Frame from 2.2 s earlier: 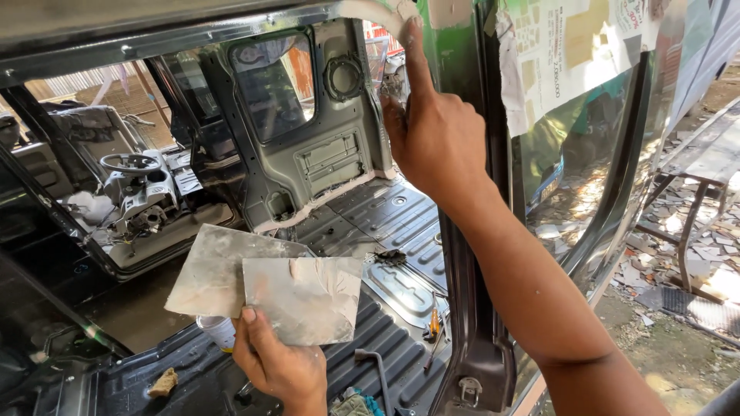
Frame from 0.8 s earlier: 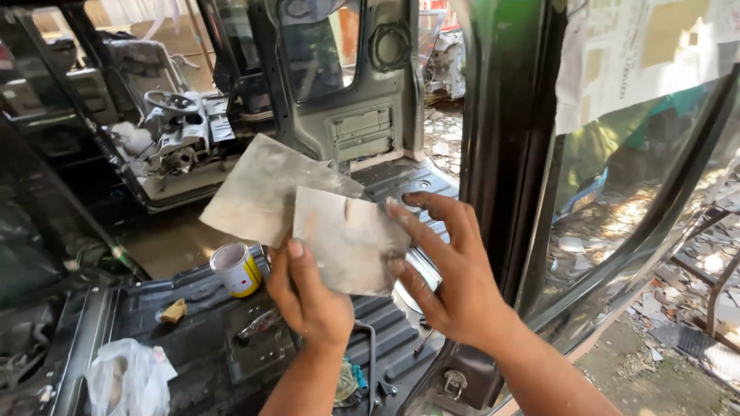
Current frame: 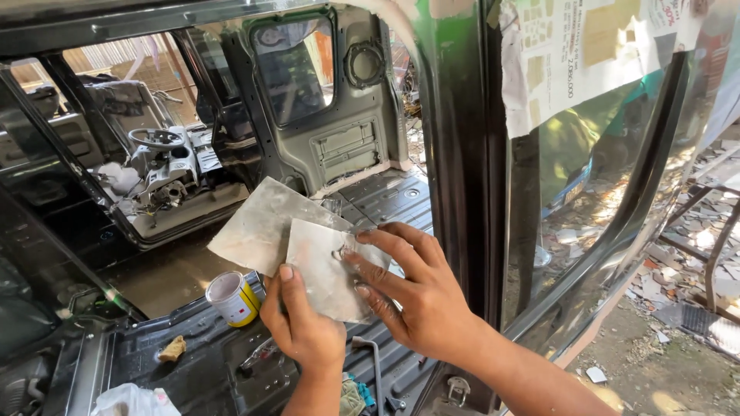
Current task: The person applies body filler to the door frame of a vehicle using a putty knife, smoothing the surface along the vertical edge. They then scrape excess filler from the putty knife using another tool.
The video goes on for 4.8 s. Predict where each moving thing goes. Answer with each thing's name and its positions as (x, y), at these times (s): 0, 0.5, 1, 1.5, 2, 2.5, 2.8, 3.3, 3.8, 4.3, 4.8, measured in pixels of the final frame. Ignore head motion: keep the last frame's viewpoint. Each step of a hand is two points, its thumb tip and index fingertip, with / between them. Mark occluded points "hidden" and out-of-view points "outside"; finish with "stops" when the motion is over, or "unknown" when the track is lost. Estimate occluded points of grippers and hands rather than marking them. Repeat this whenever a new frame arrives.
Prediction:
stack of metal filler plates: (295, 248) (293, 245) (276, 247) (271, 254) (275, 249) (276, 248) (280, 246) (294, 261) (285, 290) (273, 289) (272, 279)
left hand: (299, 281)/(290, 275) (290, 271)/(297, 258) (264, 265)/(276, 242) (255, 281)/(259, 270) (266, 274)/(265, 265) (263, 274)/(261, 266) (264, 268)/(270, 255) (262, 277)/(260, 265) (268, 271)/(280, 257) (235, 276)/(252, 233) (237, 267)/(253, 226)
right hand: (364, 288)/(350, 261) (344, 288)/(346, 271) (360, 268)/(363, 258) (426, 18)/(445, 47) (427, 37)/(422, 7) (411, 38)/outside (407, 53)/outside (381, 222)/(386, 229) (353, 389)/(314, 355) (391, 55)/outside (398, 41)/outside

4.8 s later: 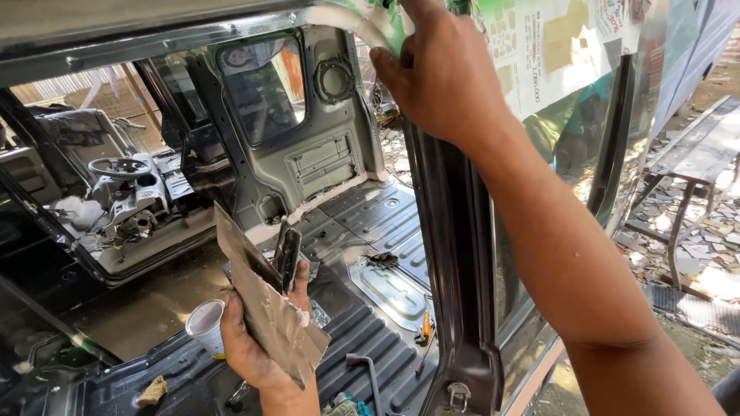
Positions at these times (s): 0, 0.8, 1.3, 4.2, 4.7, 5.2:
stack of metal filler plates: (268, 303) (281, 304) (281, 309) hidden hidden outside
left hand: (230, 295)/(243, 250) (240, 298)/(253, 261) (241, 305)/(252, 261) unknown
right hand: (378, 53)/outside (413, 45)/outside (399, 52)/outside (596, 258)/(592, 237) (442, 103)/(449, 51) (465, 119)/(453, 80)

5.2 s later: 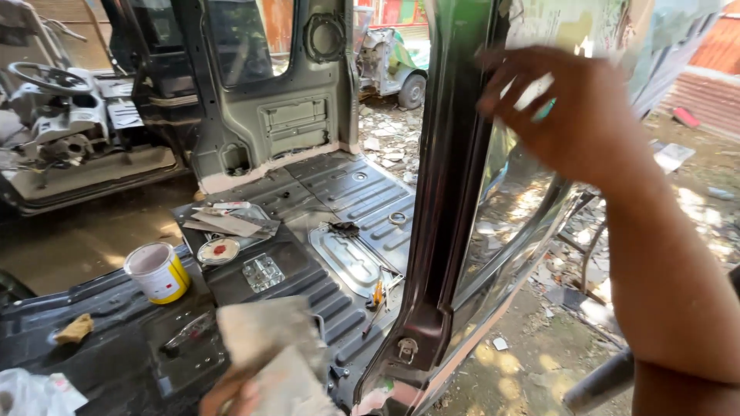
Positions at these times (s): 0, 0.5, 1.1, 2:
stack of metal filler plates: (275, 352) (292, 341) stops
left hand: (268, 384)/(273, 360) (288, 393)/(278, 365) (277, 384)/(269, 363) (278, 399)/(278, 367)
right hand: (499, 90)/(496, 51) (484, 37)/outside (481, 37)/(478, 7) (446, 113)/(474, 118)

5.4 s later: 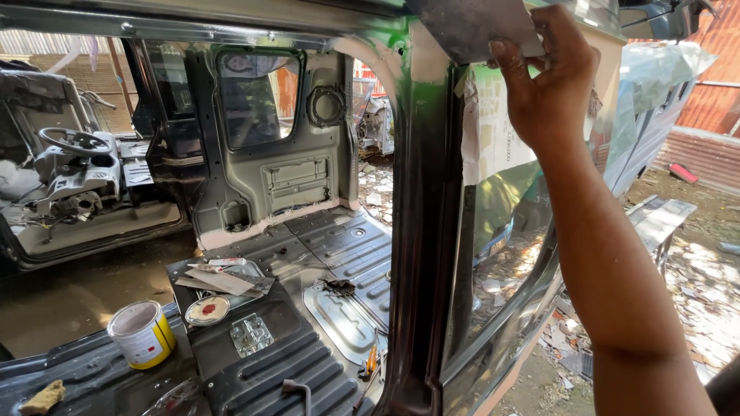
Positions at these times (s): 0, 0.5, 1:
flat metal putty spreader: (480, 28) (475, 98) (411, 122)
right hand: (494, 37)/(516, 37) (500, 117)/(510, 96) (445, 138)/(458, 125)

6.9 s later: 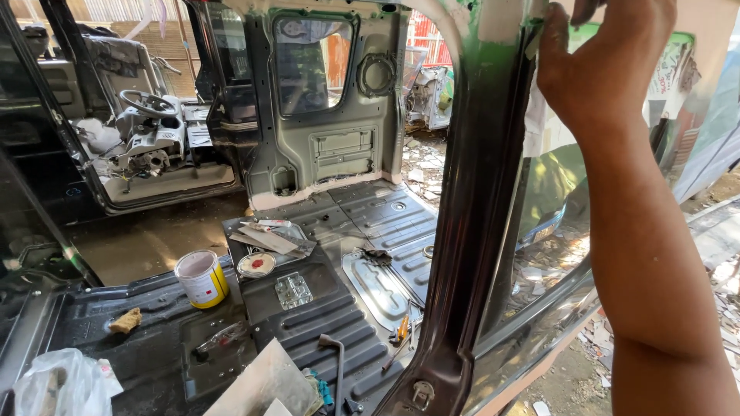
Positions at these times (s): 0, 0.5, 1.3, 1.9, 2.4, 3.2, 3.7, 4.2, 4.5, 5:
stack of metal filler plates: hidden outside outside (300, 414) (267, 385) outside outside outside outside outside
flat metal putty spreader: hidden (398, 404) outside outside outside outside outside outside outside outside
right hand: (559, 6)/(578, 14) (390, 402)/(367, 411) outside outside outside outside outside outside outside outside

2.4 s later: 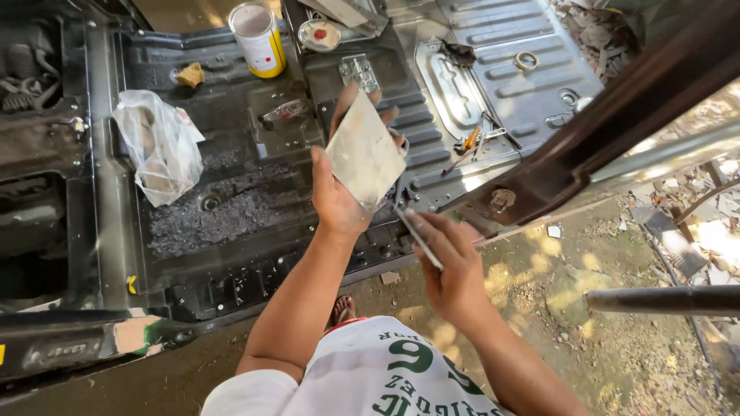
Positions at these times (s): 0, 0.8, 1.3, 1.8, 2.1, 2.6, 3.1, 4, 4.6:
stack of metal filler plates: (364, 153) (493, 352) (572, 334) outside outside outside outside (573, 323) (606, 394)
flat metal putty spreader: (419, 238) (501, 366) (514, 390) (554, 403) (563, 388) outside outside (615, 291) (614, 279)
left hand: (311, 146)/(353, 85) (441, 396)/(534, 290) (537, 395)/(605, 281) outside/(656, 362) outside/(663, 362) outside/(658, 382) outside/(660, 373) (598, 353)/(590, 279) (604, 412)/(625, 405)
right hand: (413, 244)/(406, 219) (489, 371)/(498, 331) (520, 377)/(517, 361) (537, 393)/(558, 366) (549, 382)/(571, 355) (546, 402)/(533, 384) outside/(522, 379) (600, 299)/(593, 285) (617, 287)/(600, 255)

